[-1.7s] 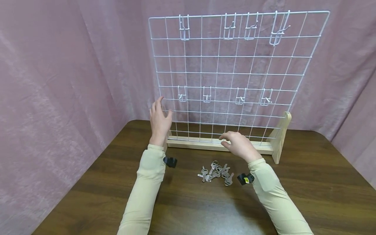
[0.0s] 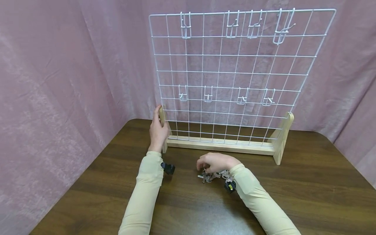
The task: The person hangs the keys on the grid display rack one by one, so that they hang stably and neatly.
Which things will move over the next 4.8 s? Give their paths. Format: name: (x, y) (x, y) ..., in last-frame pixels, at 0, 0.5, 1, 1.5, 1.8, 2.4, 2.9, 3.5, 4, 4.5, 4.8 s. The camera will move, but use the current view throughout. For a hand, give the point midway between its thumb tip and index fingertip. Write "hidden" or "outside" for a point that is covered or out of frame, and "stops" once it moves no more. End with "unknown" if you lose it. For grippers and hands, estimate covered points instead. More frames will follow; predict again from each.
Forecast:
silver key with ring: (204, 176) (205, 174) (206, 173) (207, 163) (206, 163) (205, 159) (203, 161) (202, 165) (205, 152) (203, 142) (198, 134)
right hand: (201, 170) (206, 169) (207, 165) (204, 159) (203, 156) (202, 154) (200, 154) (199, 156) (203, 147) (203, 132) (200, 123)

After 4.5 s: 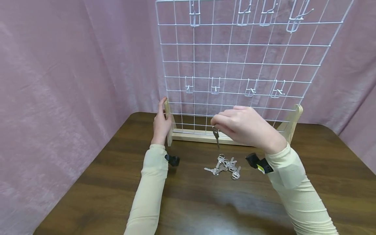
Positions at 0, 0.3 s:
silver key with ring: (216, 135) (212, 127)
right hand: (213, 125) (210, 116)

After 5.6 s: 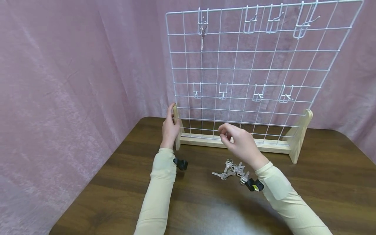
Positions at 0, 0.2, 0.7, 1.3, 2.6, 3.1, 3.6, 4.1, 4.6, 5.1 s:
silver key with ring: (220, 175) (220, 175) (220, 175) (220, 175) (220, 175) (222, 175) (230, 167) (233, 158) (237, 151) (237, 149)
right hand: (218, 134) (216, 142) (210, 160) (219, 174) (229, 170) (228, 172) (228, 162) (232, 151) (235, 146) (235, 144)

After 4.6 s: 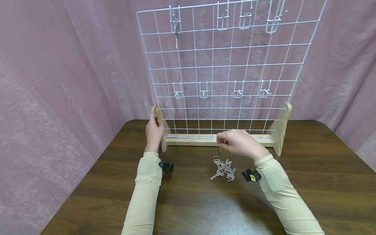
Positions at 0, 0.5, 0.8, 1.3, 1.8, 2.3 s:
silver key with ring: (220, 149) (220, 148) (220, 146) (218, 141) (218, 132) (221, 108)
right hand: (219, 145) (219, 143) (218, 139) (217, 133) (216, 124) (218, 97)

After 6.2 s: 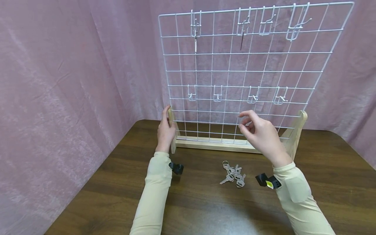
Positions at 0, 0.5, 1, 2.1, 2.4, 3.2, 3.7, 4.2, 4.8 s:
right hand: (238, 121) (232, 132) (234, 154) (233, 166) (234, 167) (235, 168) (233, 167) stops

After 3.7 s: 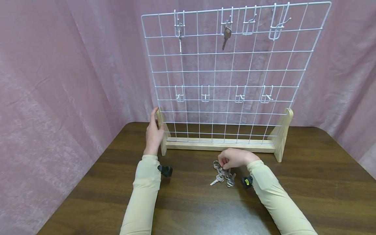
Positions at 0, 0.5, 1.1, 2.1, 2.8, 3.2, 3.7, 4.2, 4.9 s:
silver key with ring: (223, 171) (223, 172) (222, 171) (222, 166) (221, 152) (221, 150) (222, 149) (222, 142) (225, 137)
right hand: (223, 167) (221, 168) (220, 167) (219, 157) (218, 148) (220, 143) (220, 141) (222, 133) (226, 128)

